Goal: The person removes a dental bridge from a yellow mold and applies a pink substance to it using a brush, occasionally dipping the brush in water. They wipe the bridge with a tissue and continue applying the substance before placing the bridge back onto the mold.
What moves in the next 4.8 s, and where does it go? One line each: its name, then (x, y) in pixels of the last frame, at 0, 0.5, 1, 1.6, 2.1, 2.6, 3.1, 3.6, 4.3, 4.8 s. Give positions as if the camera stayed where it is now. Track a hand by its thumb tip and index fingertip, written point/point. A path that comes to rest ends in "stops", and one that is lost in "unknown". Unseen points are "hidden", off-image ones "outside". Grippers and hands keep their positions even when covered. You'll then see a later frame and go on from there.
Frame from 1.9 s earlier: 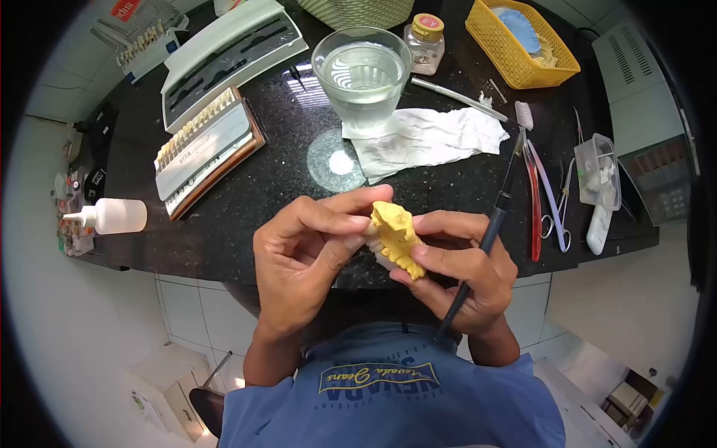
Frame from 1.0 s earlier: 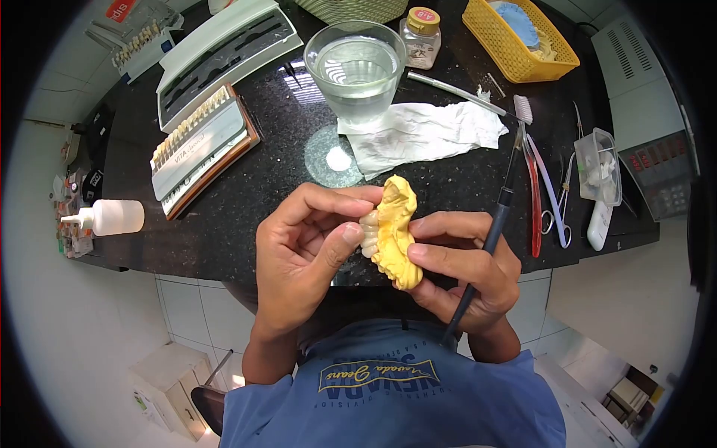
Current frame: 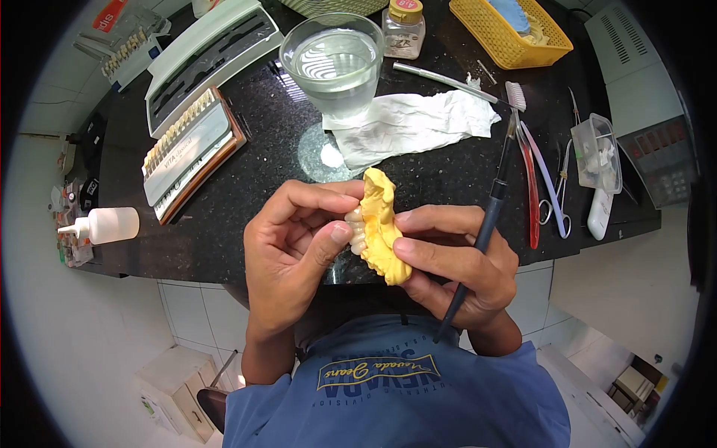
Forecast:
yellow dental mold: (381, 227) (380, 231) (385, 233) (392, 227) (392, 227) (392, 234) (390, 235) (390, 232) (430, 191) (446, 182)
ivory dental bridge: (356, 230) (354, 230) (356, 229) (366, 221) (367, 225) (364, 227) (364, 225) (360, 223) (342, 229) (318, 252)
dark-handled fine brush: (490, 222) (495, 222) (488, 222) (475, 198) (466, 181) (469, 200) (470, 202) (473, 204) (493, 208) (504, 205)
left hand: (349, 226)/(348, 202) (346, 224)/(336, 200) (342, 227)/(341, 205) (358, 236)/(358, 198) (362, 242)/(360, 203) (352, 236)/(356, 204) (355, 234)/(356, 203) (351, 234)/(352, 204) (342, 230)/(338, 205) (309, 252)/(306, 226)
right hand: (394, 268)/(396, 243) (390, 267)/(394, 250) (387, 294)/(400, 250) (377, 296)/(410, 169) (388, 292)/(403, 176) (383, 306)/(403, 183) (381, 297)/(401, 194) (383, 290)/(397, 192) (423, 235)/(453, 148) (442, 219)/(484, 162)

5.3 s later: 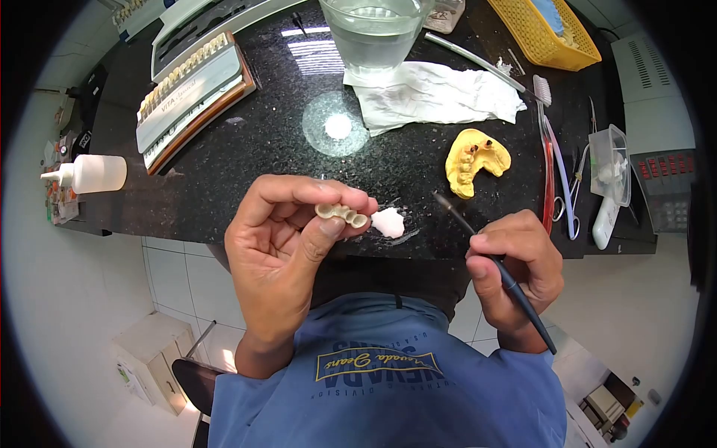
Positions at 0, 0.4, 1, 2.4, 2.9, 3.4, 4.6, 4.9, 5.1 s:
ivory dental bridge: (342, 214) (332, 225) (339, 229) (345, 232) stops
dark-handled fine brush: (495, 267) (477, 269) (472, 265) (428, 280) (429, 281) (431, 280) (469, 270) stops
left hand: (339, 214)/(324, 189) (330, 227)/(312, 203) (332, 232)/(316, 209) (343, 243)/(326, 210) (344, 244)/(325, 208) (347, 245)/(328, 211) (349, 234)/(326, 208) (346, 239)/(328, 206) (343, 240)/(328, 206)
right hand: (484, 274)/(480, 229) (443, 254)/(460, 244) (441, 254)/(456, 243) (409, 284)/(422, 266) (409, 291)/(421, 268) (411, 293)/(425, 267) (446, 262)/(450, 246) stops

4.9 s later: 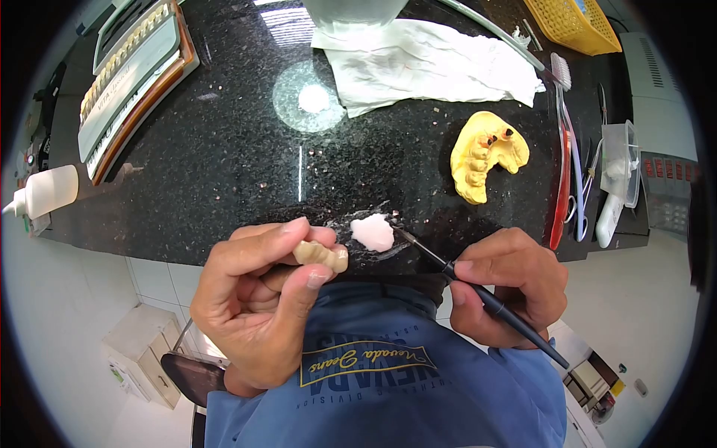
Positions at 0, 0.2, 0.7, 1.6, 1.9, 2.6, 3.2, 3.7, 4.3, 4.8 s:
dark-handled fine brush: (479, 291) (479, 297) (476, 301) (437, 309) stops
right hand: (451, 279)/(463, 264) (448, 282)/(458, 268) (445, 295)/(460, 286) (420, 313)/(428, 302) (419, 314)/(426, 303) stops

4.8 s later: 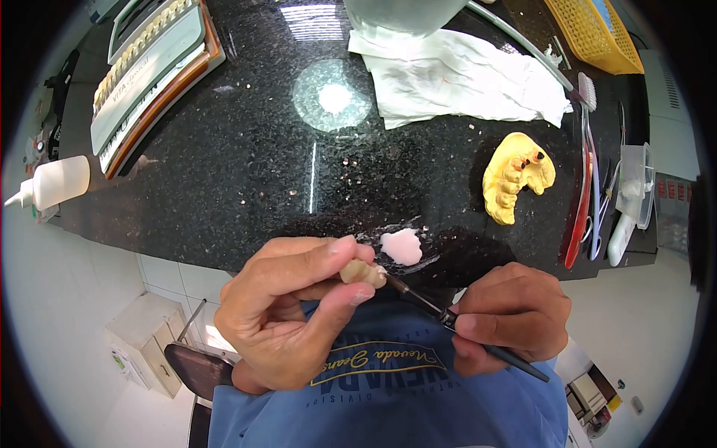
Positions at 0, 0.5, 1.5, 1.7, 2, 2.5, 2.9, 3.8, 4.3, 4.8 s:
ivory dental bridge: (363, 273) (362, 273) (364, 273) (364, 273) (362, 271) (357, 280) (349, 287) (349, 279) (346, 300) (348, 301)
dark-handled fine brush: (465, 328) (464, 327) (466, 327) (465, 327) (551, 304) hidden (593, 203) (513, 324) (501, 323) (501, 325)
left hand: (361, 286)/(340, 241) (361, 288)/(339, 242) (361, 286)/(344, 242) (361, 286)/(344, 242) (355, 282)/(336, 242) (350, 283)/(335, 270) (343, 282)/(326, 277) (344, 285)/(315, 269) (337, 303)/(306, 285) (337, 311)/(309, 284)
right hand: (443, 333)/(458, 320) (442, 334)/(457, 320) (446, 333)/(459, 319) (445, 331)/(457, 318) (520, 346)/(554, 318) unknown

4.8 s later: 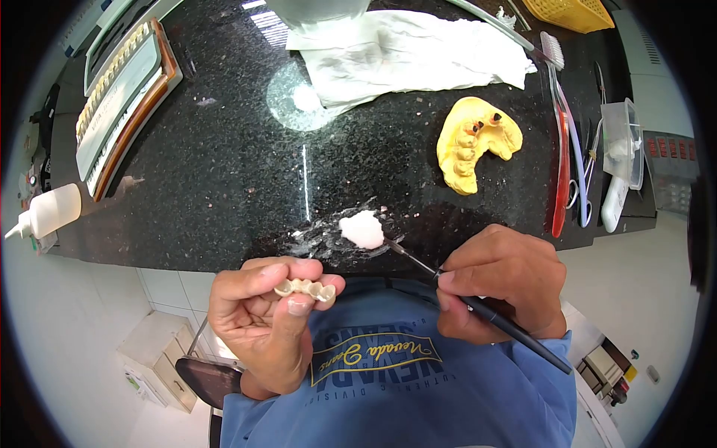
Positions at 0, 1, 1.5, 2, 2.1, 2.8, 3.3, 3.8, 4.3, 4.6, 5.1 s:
ivory dental bridge: (306, 289) (306, 283) (307, 280) (307, 280) (307, 280) (303, 283) (304, 282) (303, 282) (301, 285) (289, 290) (292, 289)
dark-handled fine brush: (477, 304) (510, 263) (466, 305) (463, 307) (464, 308) (424, 338) (423, 336) (423, 338) (476, 297) stops
left hand: (297, 299)/(266, 275) (297, 288)/(274, 264) (295, 287)/(269, 258) (294, 288)/(267, 257) (295, 288)/(269, 257) (284, 285)/(271, 246) (285, 286)/(272, 245) (286, 286)/(271, 246) (282, 290)/(269, 250) (265, 292)/(254, 252) (269, 291)/(254, 251)
right hand: (441, 284)/(449, 280) (477, 263)/(486, 238) (432, 285)/(447, 279) (429, 290)/(442, 283) (430, 292)/(444, 285) (394, 338)/(418, 333) (394, 338)/(411, 332) (396, 341)/(414, 335) (438, 304)/(463, 292) (439, 284)/(456, 277) (440, 283)/(452, 274)

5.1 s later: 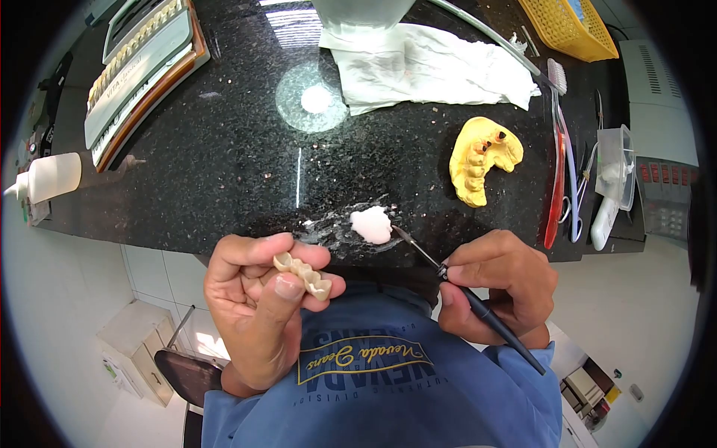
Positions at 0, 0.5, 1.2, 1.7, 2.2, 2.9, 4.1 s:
dark-handled fine brush: (470, 297) (466, 308) (422, 335) (422, 336) (424, 336) (428, 336) (434, 332)
left hand: (280, 275)/(268, 233) (290, 270)/(287, 227) stops
right hand: (441, 281)/(455, 272) (438, 307)/(459, 297) (402, 343)/(421, 334) (402, 344)/(419, 335) (403, 342)/(422, 335) (404, 344)/(424, 335) (420, 338)/(434, 329)

